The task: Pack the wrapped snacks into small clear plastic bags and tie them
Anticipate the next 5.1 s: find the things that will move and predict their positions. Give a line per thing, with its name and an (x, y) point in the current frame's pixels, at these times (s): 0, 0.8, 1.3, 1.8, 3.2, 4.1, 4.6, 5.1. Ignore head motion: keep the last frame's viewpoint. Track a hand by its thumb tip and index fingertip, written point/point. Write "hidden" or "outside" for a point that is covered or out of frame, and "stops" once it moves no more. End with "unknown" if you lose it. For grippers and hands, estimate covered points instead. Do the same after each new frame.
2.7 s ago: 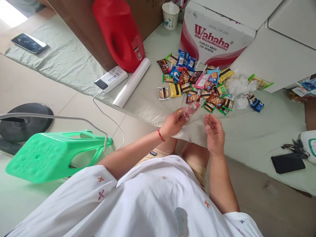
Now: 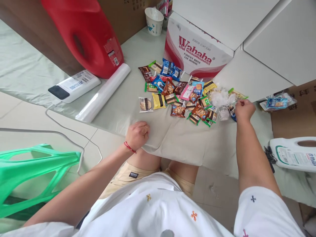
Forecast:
clear plastic wrap sheet: hidden (223, 134) (195, 145) (183, 136) (185, 153) (193, 146) (192, 147) (193, 145)
left hand: (143, 132)/(146, 136) (162, 135)/(166, 136) (189, 142)/(182, 142) (178, 131)/(172, 131) unknown

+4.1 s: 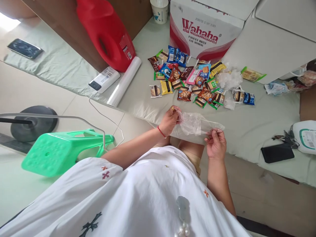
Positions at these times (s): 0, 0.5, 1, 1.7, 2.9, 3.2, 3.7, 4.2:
clear plastic wrap sheet: (197, 124) (196, 126) (197, 123) (185, 125) (187, 122) (188, 121) (182, 118) (184, 117)
pink snack packet: (193, 76) (193, 76) (193, 76) (193, 76) (193, 76) (193, 76) (193, 76) (188, 80)
left hand: (181, 112)/(180, 112) (179, 103)/(176, 108) (186, 114)/(182, 119) (174, 107)/(171, 112) (179, 118)/(178, 106) (174, 117)/(176, 108) (168, 114)/(173, 106) (168, 114)/(172, 105)
right hand: (213, 131)/(215, 131) (215, 131)/(216, 133) (229, 125)/(211, 123) (210, 135)/(211, 137) (201, 114)/(206, 111) (209, 118)/(211, 120) (216, 128)/(217, 130) (189, 82)/(182, 72)

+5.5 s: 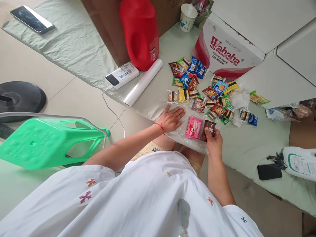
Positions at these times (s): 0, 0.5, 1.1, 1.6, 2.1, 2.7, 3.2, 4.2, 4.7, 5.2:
clear plastic wrap sheet: (189, 130) (189, 130) (189, 127) (201, 132) (204, 134) (200, 137) (196, 128) (196, 133) (205, 137) (200, 135)
pink snack packet: (194, 128) (194, 128) (194, 128) (194, 128) hidden hidden (196, 128) (203, 135) (204, 133) (204, 137)
dark brown snack packet: (208, 130) (198, 127) (198, 131) (198, 131) (198, 131) (200, 134) (200, 129) (200, 136) (201, 138) (203, 139)
left hand: (182, 122)/(187, 113) (182, 121)/(187, 113) (171, 100)/(168, 99) (190, 107)/(189, 108) (200, 123)/(205, 125) (200, 127)/(203, 124) (194, 117)/(195, 115) (201, 123)/(204, 118) (196, 138)/(199, 138) (195, 133)/(202, 134)
right hand: (206, 128)/(208, 130) (193, 127)/(200, 124) (172, 143)/(172, 133) (186, 142)/(185, 140) (201, 150)/(200, 151) (210, 134)/(212, 137) (190, 134)/(191, 134) (193, 161)/(187, 156) (218, 143)/(220, 143) (202, 139)/(202, 141)

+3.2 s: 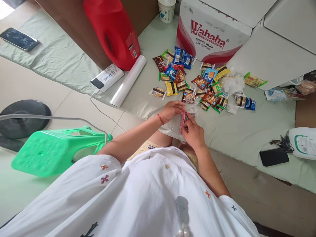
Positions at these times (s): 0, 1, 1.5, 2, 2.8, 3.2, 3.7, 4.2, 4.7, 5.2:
clear plastic wrap sheet: (187, 120) (188, 125) (198, 128) (191, 127) (184, 122) (189, 124) (189, 118) (187, 125) stops
pink snack packet: (183, 119) (191, 125) (192, 123) (192, 128) (184, 124) (185, 124) stops
dark brown snack packet: (187, 120) (186, 126) (187, 128) (189, 130) (182, 123) (189, 124) (188, 124) (187, 124) stops
left hand: (184, 110)/(186, 108) (191, 114)/(194, 109) (188, 130)/(192, 130) (187, 125)/(194, 126) (180, 110)/(182, 110) (187, 119)/(190, 114) (189, 120)/(193, 123) (189, 124)/(191, 115) (187, 126)/(190, 115) (187, 126)/(190, 115)
right hand: (182, 127)/(183, 127) (188, 154)/(182, 150) (212, 133)/(216, 133) (193, 130)/(195, 132) (185, 132)/(184, 133) (193, 129)/(193, 133) (183, 130)/(184, 129) (183, 145)/(180, 142) (190, 142)/(187, 136) (190, 148)/(186, 145)

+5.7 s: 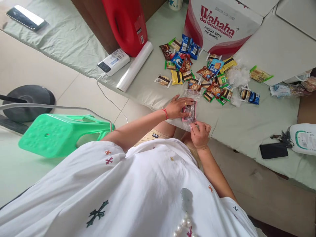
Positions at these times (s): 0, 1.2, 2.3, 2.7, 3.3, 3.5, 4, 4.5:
clear plastic wrap sheet: (190, 113) (192, 102) (190, 98) (189, 101) (189, 102) (190, 100) (190, 99) (183, 105)
pink snack packet: (191, 112) hidden (186, 104) (185, 105) (186, 105) (187, 104) (190, 107) (181, 112)
dark brown snack packet: (188, 112) (191, 107) (192, 103) hidden hidden hidden hidden hidden
left hand: (190, 115)/(194, 105) (189, 111)/(185, 114) (190, 111)/(187, 94) (189, 109)/(188, 98) (188, 121)/(192, 112) (188, 116)/(193, 108) (189, 97)/(188, 98) (190, 103)/(189, 97)
right hand: (192, 126)/(189, 124) (194, 112)/(197, 108) (192, 90)/(194, 91) (191, 115)/(188, 109) (192, 121)/(191, 109) (193, 118)/(192, 106) (192, 106)/(193, 101) (187, 107)/(189, 109)

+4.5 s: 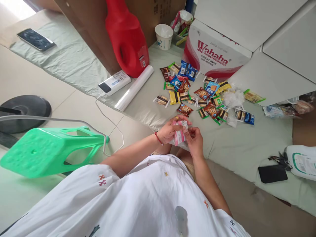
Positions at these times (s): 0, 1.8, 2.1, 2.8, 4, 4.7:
clear plastic wrap sheet: (180, 132) (281, 112) (280, 112) stops
pink snack packet: (179, 133) hidden hidden (278, 113) stops
clear plastic wrap sheet: (275, 111) (275, 111) (268, 121) (251, 147) (224, 147) (221, 148)
light blue cracker packet: hidden hidden hidden (248, 145) (248, 145) (206, 146)
left hand: (187, 128)/(186, 120) (169, 124)/(171, 124) (170, 124)/(172, 124) (195, 139)/(195, 138) (192, 127)/(191, 124) (206, 144)/(209, 139)
right hand: (184, 130)/(186, 129) (271, 117)/(283, 115) unknown

